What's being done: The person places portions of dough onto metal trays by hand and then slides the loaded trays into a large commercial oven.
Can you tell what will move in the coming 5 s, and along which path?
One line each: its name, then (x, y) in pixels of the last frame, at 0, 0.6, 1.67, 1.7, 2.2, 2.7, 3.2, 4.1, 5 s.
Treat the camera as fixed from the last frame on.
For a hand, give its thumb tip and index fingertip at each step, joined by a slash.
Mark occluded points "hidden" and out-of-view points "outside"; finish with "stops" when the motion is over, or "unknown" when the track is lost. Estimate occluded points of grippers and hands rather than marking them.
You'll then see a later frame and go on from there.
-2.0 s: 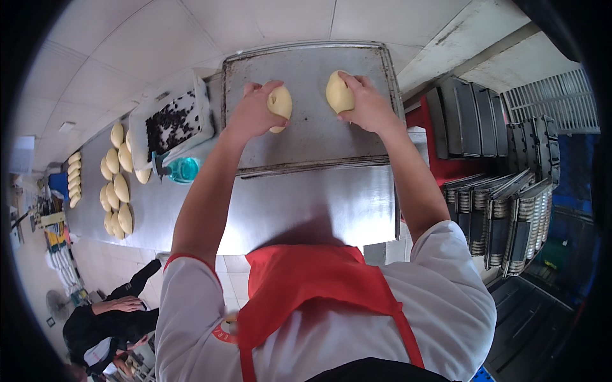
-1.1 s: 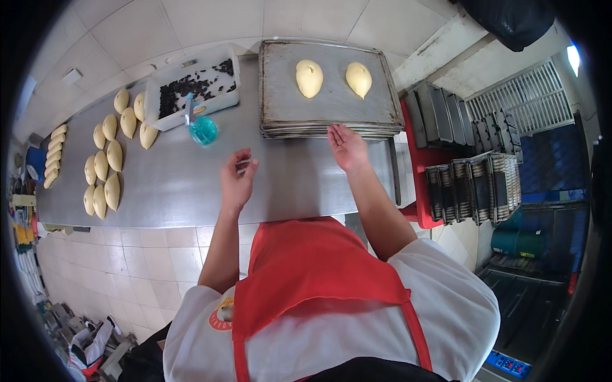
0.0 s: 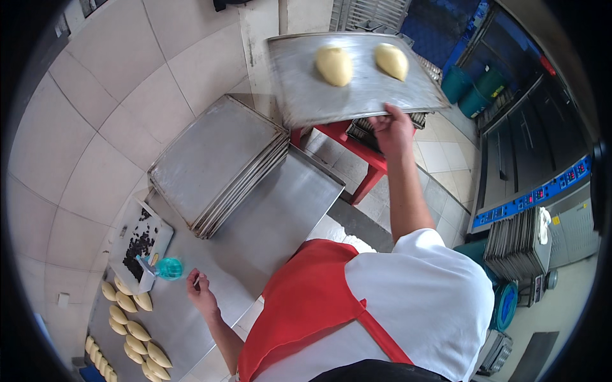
metal baking tray: (356, 76) (404, 71) (383, 73) stops
oval dough portion: (334, 65) (392, 55) (389, 61) stops
oval dough portion: (391, 61) (430, 74) (428, 82) stops
oval dough portion: (159, 354) (159, 354) (159, 354) (159, 354) (159, 354) (152, 348) (153, 360) (191, 174) (189, 171)
oval dough portion: (143, 300) (143, 300) (143, 300) (143, 300) (143, 300) (138, 294) (143, 306) (220, 141) (224, 136)
left hand: (202, 276)/(197, 271) (219, 252)/(212, 249) (242, 152)/(215, 142) (224, 162)/(206, 151) (189, 314)/(171, 317) (166, 360)/(148, 342) (162, 363)/(143, 354) (198, 177)/(177, 159) (220, 190)/(222, 190)
right hand: (387, 105)/(384, 105) (408, 85)/(399, 86) (280, 118)/(234, 148) (278, 127)/(230, 152) (183, 303)/(186, 324) (146, 310)/(135, 287) (142, 312)/(135, 294) (225, 150)/(213, 127) (327, 170)/(329, 158)

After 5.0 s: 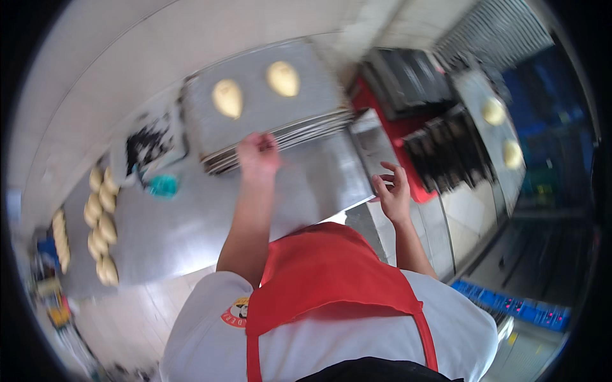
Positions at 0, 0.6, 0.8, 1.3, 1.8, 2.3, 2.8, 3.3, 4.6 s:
metal baking tray: (490, 129) (504, 143) (521, 158) (549, 242) (542, 207) (533, 165) (519, 109) (521, 113) (477, 63)
metal baking tray: (263, 95) (256, 87) (285, 91) (548, 163) (541, 127) (534, 101) (518, 72) (511, 67) (469, 26)
oval dough portion: (493, 112) (499, 114) (518, 128) (549, 223) (541, 202) (531, 159) (515, 106) (517, 108) (475, 57)
oval dough portion: (512, 154) (518, 159) (532, 173) (553, 242) (546, 225) (539, 175) (524, 113) (525, 117) (484, 66)
oval dough portion: (228, 98) (214, 90) (223, 95) (564, 198) (553, 136) (541, 101) (523, 71) (516, 62) (469, 21)
oval dough portion: (283, 78) (277, 60) (312, 57) (567, 146) (558, 131) (547, 105) (524, 71) (517, 63) (475, 27)
left hand: (253, 134)/(255, 134) (236, 120)/(242, 108) (252, 149)/(260, 134) (539, 214)/(544, 187) (540, 151)/(541, 143) (534, 116)/(534, 111) (520, 86)/(519, 81) (513, 80)/(512, 75) (469, 32)/(471, 32)
right hand: (375, 174)/(383, 162) (491, 144)/(489, 137) (508, 155)/(508, 150) (526, 249)/(528, 240) (527, 236)/(528, 232) (526, 185)/(526, 181) (517, 126)/(514, 121) (518, 132)/(516, 129) (478, 74)/(477, 72)

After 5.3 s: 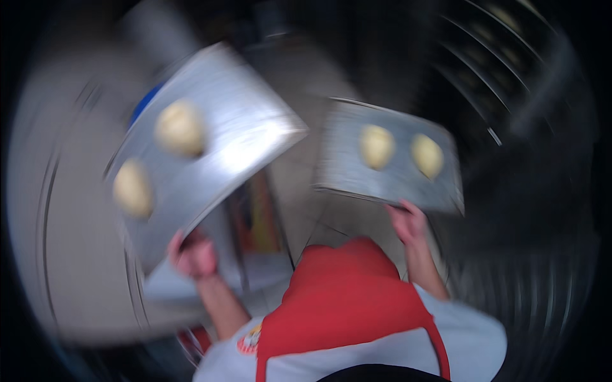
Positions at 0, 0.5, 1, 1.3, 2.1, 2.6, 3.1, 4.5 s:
metal baking tray: (392, 158) (455, 97) (466, 102) (489, 102) (489, 102) (489, 102) hidden hidden
metal baking tray: (196, 153) (190, 11) (248, 38) (347, 121) (441, 156) (461, 124) hidden hidden
oval dough portion: (377, 147) (446, 65) (459, 73) (482, 68) (482, 68) (482, 68) hidden hidden
oval dough portion: (427, 156) (488, 103) (492, 107) (518, 110) (518, 110) (518, 110) hidden hidden
oval dough portion: (133, 188) (141, 31) (191, 29) (313, 84) (424, 117) (447, 90) hidden hidden
oval dough portion: (182, 129) outside (257, 24) (376, 130) (463, 164) (477, 124) hidden hidden
left hand: (175, 239)/(176, 226) (157, 69)/(166, 55) (190, 85)/(201, 74) (282, 142)/(298, 137) (399, 159)/(406, 156) (443, 114)/(449, 117) (478, 259)/(474, 258) unknown
right hand: (402, 208)/(393, 201) (441, 138)/(440, 134) (453, 101)/(451, 106) (395, 234)/(406, 234) (385, 344)/(391, 342) (378, 338)/(380, 340) (363, 345)/(357, 342) unknown

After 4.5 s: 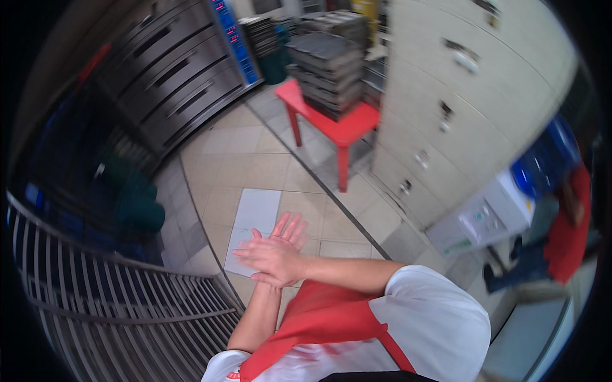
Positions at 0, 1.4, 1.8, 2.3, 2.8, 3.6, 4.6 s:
steel oven door with bar handle: (172, 76) (172, 76) (172, 76) (172, 76) (184, 73) (185, 90) hidden
left hand: (253, 229)/(282, 213) (224, 112)/(223, 115) (263, 47)/(263, 49) (211, 54)/(212, 58) (176, 68)/(178, 66) (190, 82)/(191, 81) (230, 72)/(230, 77)
right hand: (259, 281)/(237, 262) (268, 40)/(270, 40) (308, 48)/(309, 50) (312, 61)/(312, 62) (281, 69)/(283, 71) (224, 151)/(225, 156) (275, 75)/(280, 79)

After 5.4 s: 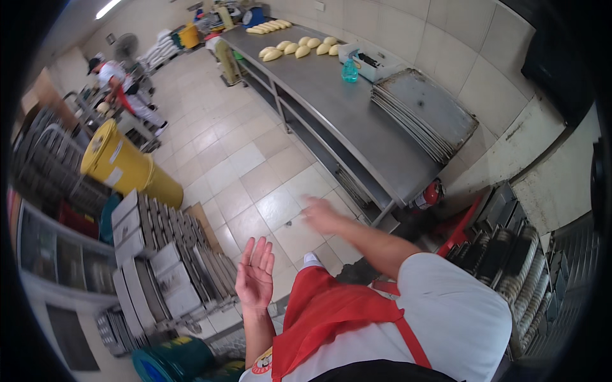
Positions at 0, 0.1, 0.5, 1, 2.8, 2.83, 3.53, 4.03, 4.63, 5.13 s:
stained metal baking tray: (428, 107) (428, 107) (428, 107) (428, 107) (428, 107) (428, 107) (425, 104) (442, 110) (524, 277) (530, 267)
oval dough portion: (273, 55) (273, 55) (273, 55) (266, 54) (414, 85) (414, 85) (418, 87) (438, 85) (536, 252) (538, 255)
oval dough portion: (302, 52) (302, 52) (302, 52) (294, 51) (440, 102) (440, 102) (441, 101) (470, 108) (531, 308) (530, 309)
left hand: (236, 259)/(248, 241) (238, 207)/(238, 200) (261, 100)/(260, 94) (262, 63)/(271, 53) (368, 78)/(369, 74) (365, 79)/(366, 76) (336, 93)/(341, 91) (342, 100)/(348, 98) (380, 155)/(389, 153) (387, 115)/(400, 142)
right hand: (301, 226)/(296, 214) (329, 180)/(329, 169) (336, 114)/(342, 110) (287, 57)/(296, 50) (405, 111)/(404, 115) (405, 110)/(404, 114) (416, 116)/(415, 117) (433, 115)/(441, 119) (511, 292)/(509, 284) (363, 121)/(382, 112)

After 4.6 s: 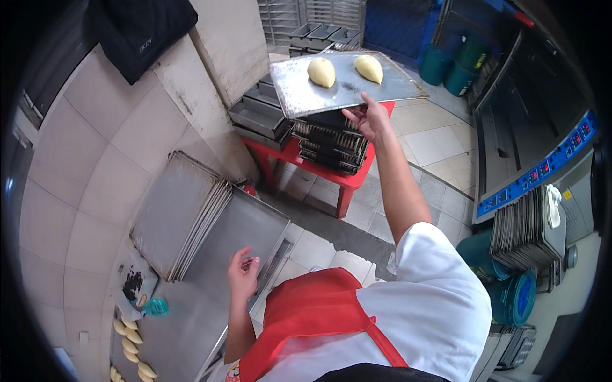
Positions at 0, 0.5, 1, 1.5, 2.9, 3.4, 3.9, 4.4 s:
metal baking tray: (174, 212) (174, 212) (174, 212) (174, 212) (174, 212) (174, 212) (183, 218) (187, 239)
oval dough portion: outside outside outside outside (162, 221) (160, 223) (164, 229) (171, 263)
oval dough portion: (129, 322) (129, 322) (129, 322) (133, 321) (178, 192) (176, 191) (181, 194) (187, 202)
left hand: (257, 259)/(249, 249) (212, 260)/(237, 241) outside outside (170, 222)/(154, 215) (190, 245)/(195, 247) (186, 249)/(188, 246) (210, 290)/(209, 282)
right hand: (362, 95)/(352, 98) (236, 286)/(218, 267) (177, 348)/(167, 343) (140, 327)/(128, 319) (191, 198)/(171, 186) (252, 213)/(251, 202) (372, 114)/(367, 117) (370, 87)/(355, 93)

